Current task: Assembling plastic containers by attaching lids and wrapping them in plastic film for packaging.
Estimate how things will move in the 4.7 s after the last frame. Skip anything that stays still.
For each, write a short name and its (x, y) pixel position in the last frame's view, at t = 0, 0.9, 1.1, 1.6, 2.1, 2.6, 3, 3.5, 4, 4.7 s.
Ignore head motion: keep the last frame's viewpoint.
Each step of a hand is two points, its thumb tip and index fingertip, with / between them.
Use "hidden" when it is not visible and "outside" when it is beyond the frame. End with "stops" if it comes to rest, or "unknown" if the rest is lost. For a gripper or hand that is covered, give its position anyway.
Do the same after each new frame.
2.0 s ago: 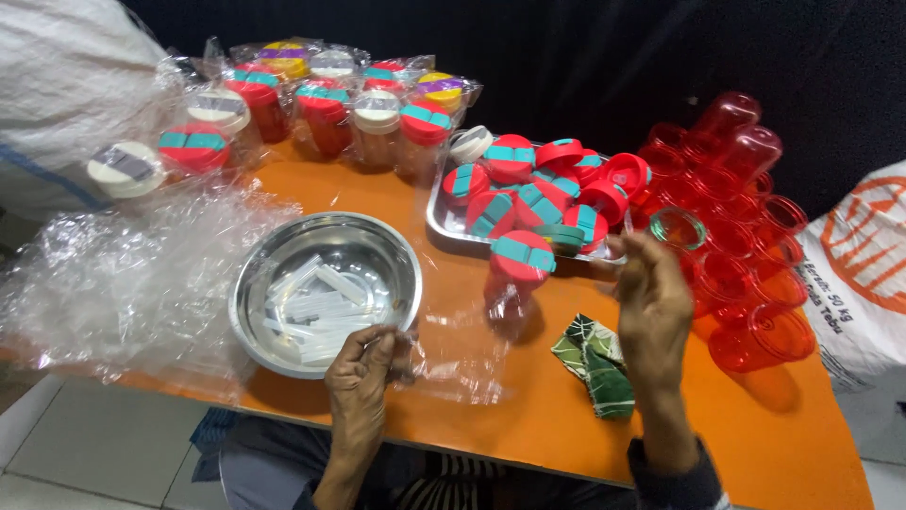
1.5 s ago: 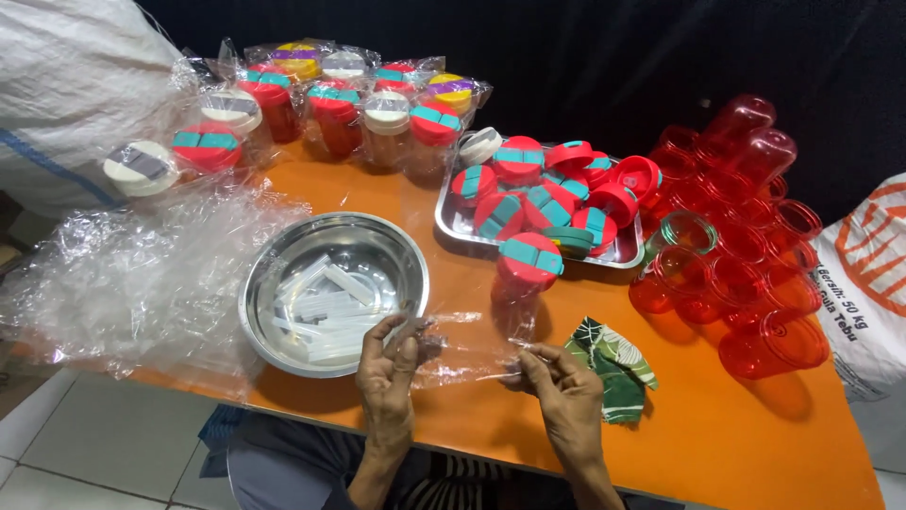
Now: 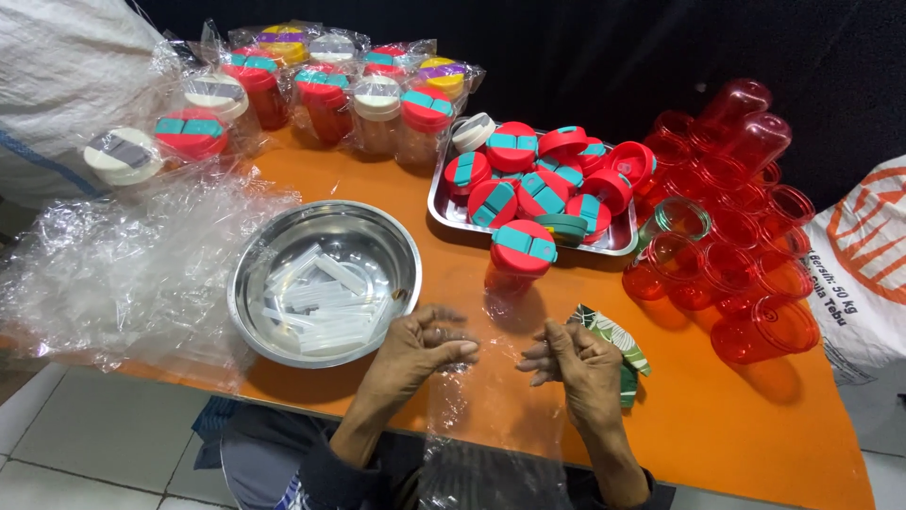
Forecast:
clear plastic bag: (495, 418) (466, 382) (501, 353) (510, 368) (471, 415) (480, 425) (475, 425) (479, 406) (501, 342) (509, 314)
red container with red and teal lid: (518, 262) (518, 262) (518, 262) (518, 262) (518, 262) (518, 262) (518, 262) (516, 263) (635, 206) (557, 258)
left hand: (474, 350)/(465, 320) (432, 276)/(437, 281) (459, 345)/(461, 306) (457, 402)/(454, 368) (491, 342)/(491, 302) (478, 347)/(477, 353) (493, 382)/(482, 372) (496, 358)/(472, 356) (528, 282)/(515, 284) (557, 301)/(531, 263)
right hand: (548, 329)/(537, 341) (506, 427)/(513, 434) (529, 393)/(530, 400) (563, 338)/(560, 324) (504, 380)/(510, 331) (538, 346)/(519, 327) (545, 307)/(556, 292) (501, 276)/(524, 217) (632, 207)/(686, 136) (533, 269)/(562, 204)

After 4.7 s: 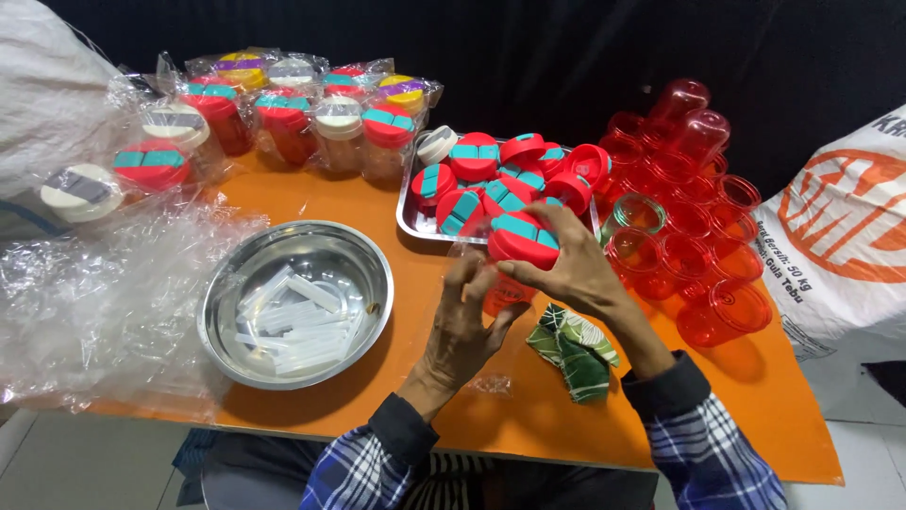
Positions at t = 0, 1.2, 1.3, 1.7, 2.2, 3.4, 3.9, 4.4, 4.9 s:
clear plastic bag: (478, 319) (466, 321) (465, 324) (462, 335) (465, 339) (480, 293) (489, 290) (494, 287) (486, 301)
red container with red and teal lid: (518, 261) (466, 304) (463, 307) (465, 320) (470, 326) (479, 308) (494, 303) (492, 304) (480, 305)
left hand: (523, 302)/(495, 268) (502, 333)/(433, 249) (500, 337)/(432, 250) (451, 293)/(447, 273) (438, 279)/(445, 289) (487, 355)/(445, 245) (490, 338)/(471, 290) (489, 342)/(461, 286) (485, 341)/(461, 286)
right hand: (496, 273)/(521, 209) (502, 271)/(487, 259) (507, 271)/(486, 261) (505, 304)/(487, 291) (511, 345)/(499, 315) (521, 282)/(543, 291) (508, 245)/(526, 269) (511, 252)/(517, 252) (490, 319)/(501, 287)

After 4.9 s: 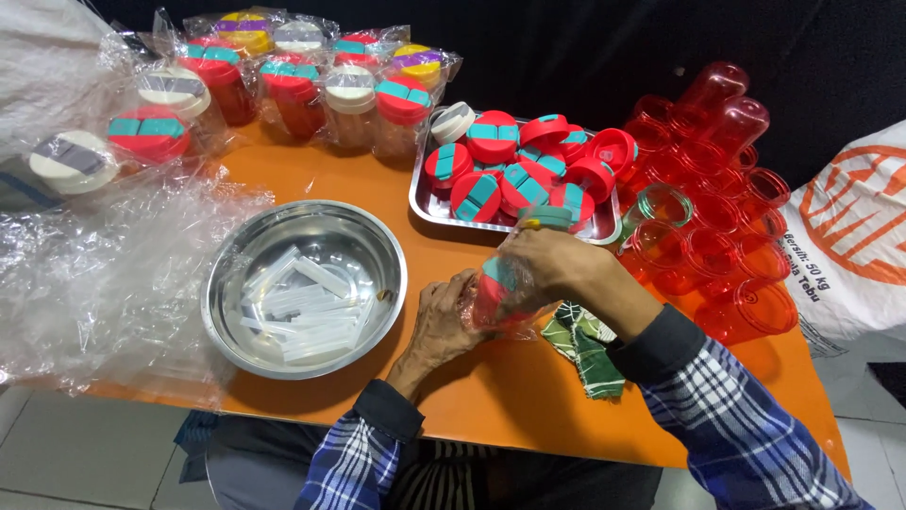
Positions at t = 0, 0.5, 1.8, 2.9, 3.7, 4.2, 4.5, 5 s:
clear plastic bag: (503, 290) (503, 289) (512, 282) (520, 273) (519, 275) stops
red container with red and teal lid: (497, 295) (497, 298) (531, 294) stops
left hand: (499, 331)/(476, 273) (495, 326)/(479, 276) (498, 277)/(541, 245) (489, 252)/(480, 245) (516, 269)/(503, 199) (480, 302)/(475, 286) (487, 313)/(475, 270) (489, 264)/(486, 258)
right hand: (509, 310)/(520, 277) (528, 305)/(500, 267) (579, 268)/(560, 259) (574, 237)/(592, 202) (551, 315)/(541, 314) (550, 309)/(546, 312) (545, 316)/(547, 297) (560, 298)/(557, 293)

